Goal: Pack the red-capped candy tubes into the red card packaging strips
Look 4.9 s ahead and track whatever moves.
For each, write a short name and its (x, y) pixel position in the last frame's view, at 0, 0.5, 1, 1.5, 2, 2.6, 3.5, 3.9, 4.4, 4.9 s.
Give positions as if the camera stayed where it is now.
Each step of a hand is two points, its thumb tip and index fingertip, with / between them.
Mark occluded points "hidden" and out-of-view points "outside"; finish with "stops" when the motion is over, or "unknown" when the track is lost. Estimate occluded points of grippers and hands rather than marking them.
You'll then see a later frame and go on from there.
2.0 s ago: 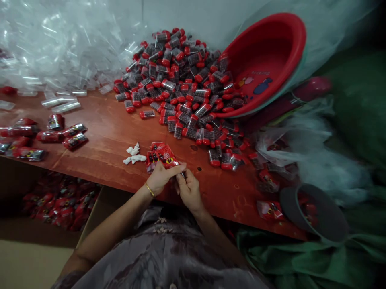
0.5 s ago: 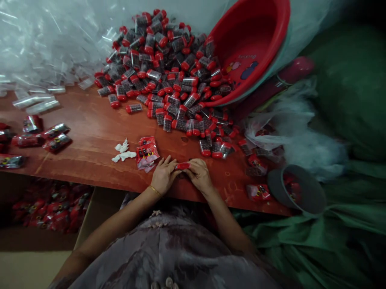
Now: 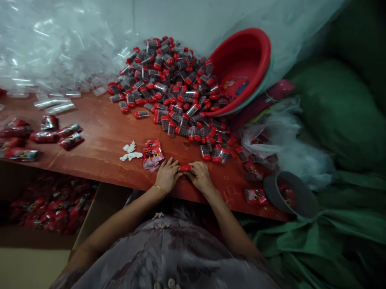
red-capped candy tube in red printed sleeve: (185, 168) (66, 131) (67, 128) stops
red-capped candy tube: (205, 152) (205, 152) (205, 152) (205, 152) (205, 152) (205, 152) (202, 151) (194, 160) (189, 169) (182, 167)
red printed packaging sleeve: hidden (154, 154) (154, 154) (153, 151) (157, 147) (159, 149) (168, 149) (168, 153) (168, 157) (166, 157)
left hand: (182, 175)/(182, 170) (75, 130)/(84, 138) (157, 156)/(157, 153) (155, 150)/(155, 149) (154, 146)/(153, 143) (155, 147)/(153, 142) (172, 146)/(166, 150) (170, 148)/(166, 154) (169, 151)/(166, 156) (168, 151)/(164, 157)
right hand: (184, 171)/(183, 171) (192, 162)/(194, 154) (193, 162)/(193, 155) (184, 161)/(182, 156) (164, 145)/(161, 151) (167, 143)/(165, 150) (204, 152)/(196, 147) (198, 163)/(191, 152) (190, 175)/(190, 167) (184, 174)/(183, 166)

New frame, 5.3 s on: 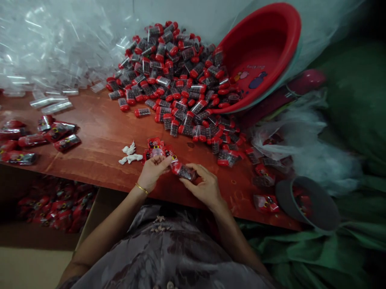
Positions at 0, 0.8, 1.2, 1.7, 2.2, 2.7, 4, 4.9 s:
red-capped candy tube: (183, 171) (177, 166) (173, 168) (169, 165) (135, 150) (76, 146) stops
red printed packaging sleeve: (169, 159) (166, 154) (162, 156) (160, 161) (132, 148) (74, 147) stops
red printed packaging sleeve: hidden hidden hidden hidden (155, 148) (155, 148) (154, 152) (164, 161)
left hand: (174, 157)/(168, 161) (178, 159)/(176, 161) (175, 159)/(174, 161) (169, 154)/(169, 155) (145, 147)/(151, 151) (132, 150)/(127, 144) (156, 166)/(155, 153) (171, 163)/(168, 165)
right hand: (183, 177)/(184, 167) (175, 171)/(176, 160) (170, 171)/(173, 159) (171, 171)/(171, 163) (171, 157)/(173, 161) (194, 166)/(204, 158) (158, 161)/(154, 165) (172, 165)/(167, 169)

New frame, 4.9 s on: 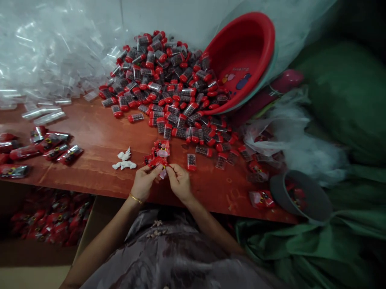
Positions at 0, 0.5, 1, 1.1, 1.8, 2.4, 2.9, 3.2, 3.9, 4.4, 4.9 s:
red-capped candy tube: (191, 162) (192, 166) (187, 166) (183, 167) (184, 173) (178, 188) (178, 189) (178, 192) (178, 185) (178, 181) (177, 174)
red printed packaging sleeve: (159, 165) (160, 167) (160, 171) (163, 171) (161, 165) (164, 169) (163, 173) (163, 173) (167, 174) (167, 171) (170, 162)
left hand: (165, 166)/(163, 168) (165, 166)/(162, 172) (165, 169)/(164, 173) (169, 169)/(167, 173) (161, 160)/(159, 164) (162, 163)/(161, 169) (164, 165)/(161, 173) (163, 165)/(162, 171) (168, 169)/(169, 171) (175, 179)/(172, 174) (174, 174)/(171, 175)
right hand: (167, 168)/(163, 173) (199, 166)/(189, 157) (188, 171)/(182, 167) (183, 172)/(178, 170) (186, 176)/(184, 182) (177, 190)/(180, 194) (178, 191)/(181, 196) (178, 196)/(181, 201) (179, 189)/(181, 194) (179, 184)/(180, 190) (178, 179)/(177, 184)

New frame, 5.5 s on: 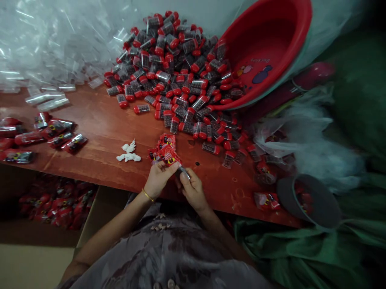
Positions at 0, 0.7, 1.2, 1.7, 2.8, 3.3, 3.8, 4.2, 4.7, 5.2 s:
red-capped candy tube: (180, 167) (176, 163) (138, 145) (59, 132) stops
red printed packaging sleeve: (170, 157) (170, 158) (135, 143) (56, 133) stops
red-capped candy tube: (229, 160) (229, 160) (229, 160) (209, 162) stops
red printed packaging sleeve: hidden hidden hidden hidden hidden (168, 147) (170, 148) (172, 147) (178, 153) (181, 155)
left hand: (181, 165)/(179, 165) (185, 165)/(180, 177) (145, 141)/(152, 149) (134, 151)/(132, 150) (160, 154)/(155, 149) (126, 144)/(126, 142) (167, 149)/(168, 147) (171, 150)/(172, 145) (184, 157)/(179, 155) (183, 154)/(174, 157)
right hand: (181, 174)/(178, 178) (182, 170)/(180, 175) (202, 160)/(198, 160) (204, 168)/(209, 159) (172, 145)/(172, 141) (182, 157)/(180, 155) (181, 159)/(177, 159) (178, 152)/(174, 151) (185, 155)/(180, 164) (206, 164)/(219, 157)

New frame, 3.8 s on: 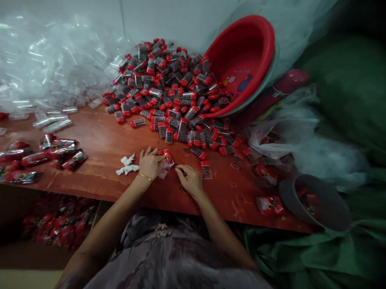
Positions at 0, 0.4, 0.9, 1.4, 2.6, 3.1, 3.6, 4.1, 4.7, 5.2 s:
red-capped candy tube: (206, 169) (206, 169) (206, 169) (207, 170) (191, 185) (188, 178) (180, 178) (177, 172) (175, 170) (162, 161)
red printed packaging sleeve: (166, 158) (167, 157) (172, 163) (174, 165) (177, 173) (175, 166) (170, 168) (168, 160) (166, 161) (157, 159)
left hand: (164, 160)/(165, 157) (166, 160)/(167, 156) (177, 166)/(173, 164) (175, 164)/(169, 167) (174, 169)/(171, 173) (183, 175)/(177, 174) (182, 172)/(179, 170) (179, 169)/(179, 167) (177, 166)/(177, 165) (163, 161)/(164, 163)
right hand: (177, 169)/(174, 168) (172, 162)/(169, 161) (179, 164)/(176, 173) (202, 171)/(214, 164) (194, 192)/(191, 178) (188, 185)/(191, 171) (180, 184)/(181, 170) (175, 179)/(176, 167) (173, 177)/(175, 164) (173, 166)/(175, 160)

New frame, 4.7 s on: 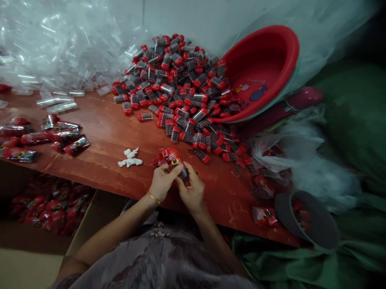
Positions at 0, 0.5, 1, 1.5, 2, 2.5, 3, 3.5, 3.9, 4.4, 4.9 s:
red-capped candy tube: (180, 169) (167, 158) (90, 130) stops
red printed packaging sleeve: (173, 159) (163, 156) (87, 130) stops
red-capped candy tube: (202, 156) (202, 156) (199, 172) (205, 170) (204, 169) (204, 169) (204, 180) (196, 192) (194, 186) (188, 171) (185, 169)
red printed packaging sleeve: hidden hidden (168, 156) (169, 155) (174, 152) (177, 159) (183, 164) (188, 173) (185, 173) (180, 160) (177, 158)
left hand: (185, 165)/(183, 164) (170, 158)/(169, 160) (141, 157)/(137, 152) (170, 158)/(172, 156) (173, 158)/(173, 148) (181, 160)/(174, 163) (184, 163)/(175, 168) (187, 169)/(180, 174) (187, 168)/(182, 172) (189, 172)/(184, 168) (189, 167)/(186, 168)
right hand: (176, 176)/(181, 162) (178, 165)/(181, 159) (205, 179)/(196, 170) (194, 178)/(190, 172) (177, 158)/(173, 162) (188, 162)/(185, 163) (198, 182)/(209, 175) (198, 190)/(192, 191) (195, 182)/(189, 184) (190, 178)/(187, 177) (188, 175)/(186, 176)

